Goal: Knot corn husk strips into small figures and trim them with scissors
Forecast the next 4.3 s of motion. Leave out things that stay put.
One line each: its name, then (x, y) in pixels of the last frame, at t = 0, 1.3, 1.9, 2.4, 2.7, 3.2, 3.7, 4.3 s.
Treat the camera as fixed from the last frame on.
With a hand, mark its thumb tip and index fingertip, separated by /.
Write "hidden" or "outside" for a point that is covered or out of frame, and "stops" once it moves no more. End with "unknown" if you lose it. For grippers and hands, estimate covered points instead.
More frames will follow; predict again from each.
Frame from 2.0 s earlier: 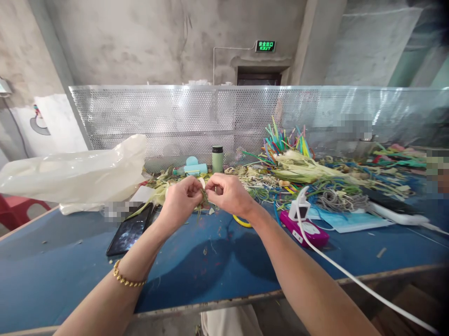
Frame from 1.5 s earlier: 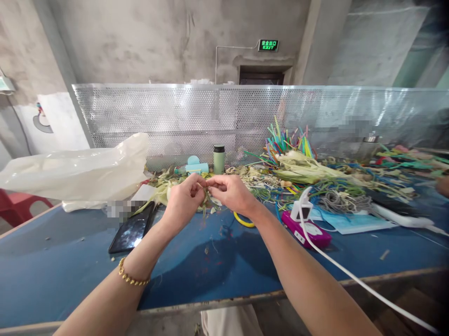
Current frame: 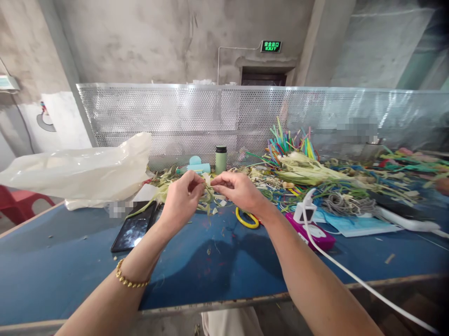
small knotted corn husk figure: (208, 189) (207, 188) (208, 194) (207, 201) (206, 198) (204, 189) (205, 191) (210, 194)
left hand: (202, 186)/(202, 188) (204, 186)/(201, 193) (207, 191)/(202, 197) (208, 194)/(207, 199) (207, 193)/(207, 193) (202, 188)/(204, 186) (203, 189)/(204, 189) (204, 197)/(209, 199)
right hand: (214, 188)/(212, 189) (212, 189)/(213, 193) (206, 185)/(212, 192) (206, 187)/(211, 194) (209, 187)/(212, 193) (207, 188)/(210, 189) (215, 180)/(216, 177) (210, 189)/(214, 192)

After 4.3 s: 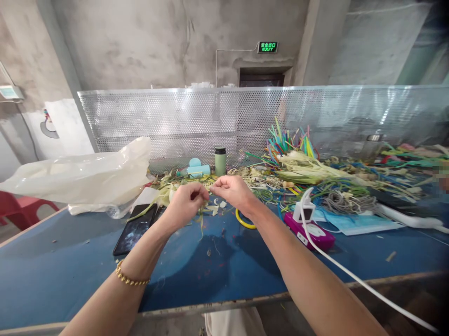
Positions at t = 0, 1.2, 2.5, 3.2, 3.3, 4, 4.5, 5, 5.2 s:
left hand: (203, 199)/(208, 201) (203, 193)/(202, 193) (201, 193)/(206, 189) (206, 189)/(201, 197) (205, 189)/(200, 197) (197, 191)/(202, 190) (200, 192)/(204, 194) (191, 194)/(192, 196) (190, 194)/(192, 196)
right hand: (208, 190)/(213, 193) (209, 188)/(215, 195) (209, 193)/(209, 195) (206, 190)/(201, 189) (205, 191)/(201, 190) (208, 191)/(209, 192) (207, 191)/(208, 193) (209, 186)/(210, 189) (210, 186)/(212, 189)

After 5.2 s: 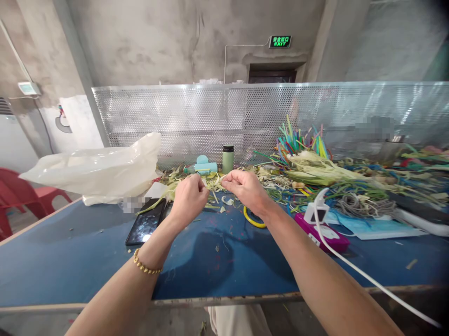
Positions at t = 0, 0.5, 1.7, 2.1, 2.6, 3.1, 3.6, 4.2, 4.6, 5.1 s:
small knotted corn husk figure: (216, 184) (219, 182) (214, 182) (209, 178) (214, 182) (212, 185) (211, 180) (201, 171) (202, 173) (193, 172)
scissors with yellow and red handles: (250, 215) (250, 215) (250, 215) (250, 215) (250, 215) (250, 215) (252, 216) (285, 268) hidden (215, 196)
left hand: (200, 190)/(202, 192) (213, 179)/(214, 187) (217, 192)/(216, 196) (215, 191)/(211, 189) (217, 193)/(213, 190) (218, 194)/(215, 193) (216, 191)/(212, 189) (205, 181)/(203, 179) (204, 184)/(203, 181) (201, 180)/(197, 179)
right hand: (221, 183)/(222, 186) (219, 181)/(222, 187) (220, 189)/(222, 193) (233, 179)/(231, 179) (255, 203)/(252, 202) (268, 196)/(262, 192) (260, 217)/(256, 211) (261, 249)/(257, 229) (264, 258)/(256, 239) (205, 201)/(214, 194)

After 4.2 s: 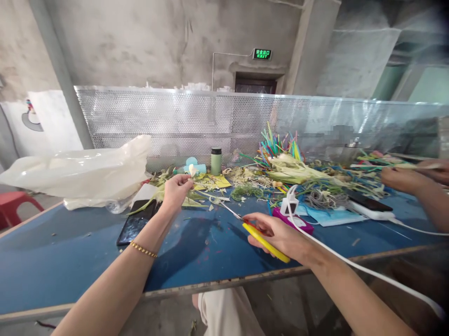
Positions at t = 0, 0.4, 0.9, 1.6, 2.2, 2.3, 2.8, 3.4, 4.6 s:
scissors with yellow and red handles: (251, 228) (254, 233) (208, 190) (218, 196) (215, 197) (215, 197) (217, 195) (218, 196) (238, 185)
right hand: (244, 237)/(242, 222) (246, 242)/(241, 230) (197, 199)/(204, 192) (203, 202)/(211, 201) (206, 203)/(211, 196) (206, 203)/(212, 196) (209, 200)/(215, 192) (211, 199)/(214, 192) (222, 189)/(228, 189)

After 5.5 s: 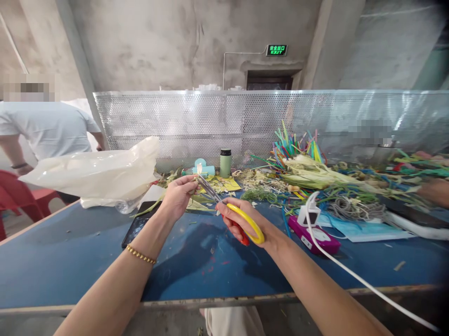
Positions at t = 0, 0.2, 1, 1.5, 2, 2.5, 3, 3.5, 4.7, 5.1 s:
small knotted corn husk figure: (199, 171) (198, 172) (199, 173) (194, 171) (201, 172) (199, 172) (198, 172) (199, 173) (238, 219) (225, 193)
scissors with yellow and red handles: (227, 208) (226, 208) (225, 209) (226, 210) (226, 209) (225, 210) (226, 209) (225, 209) (265, 182) (249, 191)
left hand: (201, 183)/(200, 179) (200, 179)/(199, 178) (201, 181)/(200, 179) (197, 182)/(197, 177) (205, 185)/(203, 179) (201, 179)/(200, 178) (202, 184)/(201, 180) (200, 178)/(201, 179) (223, 220)/(234, 218) (223, 202)/(221, 199)
right hand: (216, 204)/(223, 213) (218, 204)/(221, 215) (216, 203)/(220, 214) (217, 204)/(220, 215) (218, 201)/(219, 213) (218, 202)/(220, 214) (219, 201)/(220, 213) (219, 202)/(220, 213) (255, 175)/(253, 180) (235, 193)/(243, 183)

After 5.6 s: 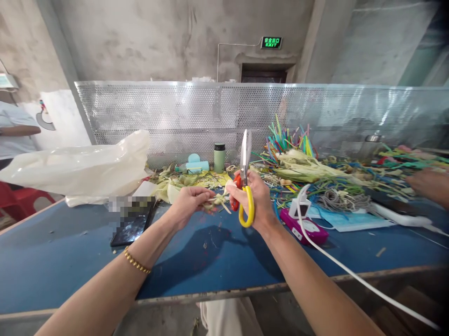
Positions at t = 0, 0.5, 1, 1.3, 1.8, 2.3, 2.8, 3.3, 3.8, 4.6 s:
small knotted corn husk figure: (226, 190) (225, 194) (226, 194) (225, 194) (206, 178) (203, 177) (205, 178) (206, 178) (205, 178) (213, 184)
scissors with yellow and red handles: (243, 182) (237, 186) (240, 184) (241, 183) (233, 189) (224, 204) (225, 205) (227, 204) (226, 204) (231, 213)
left hand: (217, 195)/(216, 197) (222, 203)/(219, 204) (201, 202)/(203, 206) (205, 197)/(201, 208) (207, 187)/(206, 189) (199, 187)/(201, 187) (200, 186)/(202, 188) (201, 189)/(202, 186) (201, 187)/(200, 188) (210, 193)/(208, 193)
right hand: (227, 184)/(237, 177) (222, 189)/(231, 181) (226, 189)/(233, 180) (225, 187)/(233, 180) (220, 190)/(226, 186) (208, 208)/(211, 204) (208, 209)/(212, 206) (211, 208)/(214, 206) (210, 210)/(212, 205) (216, 214)/(222, 217)

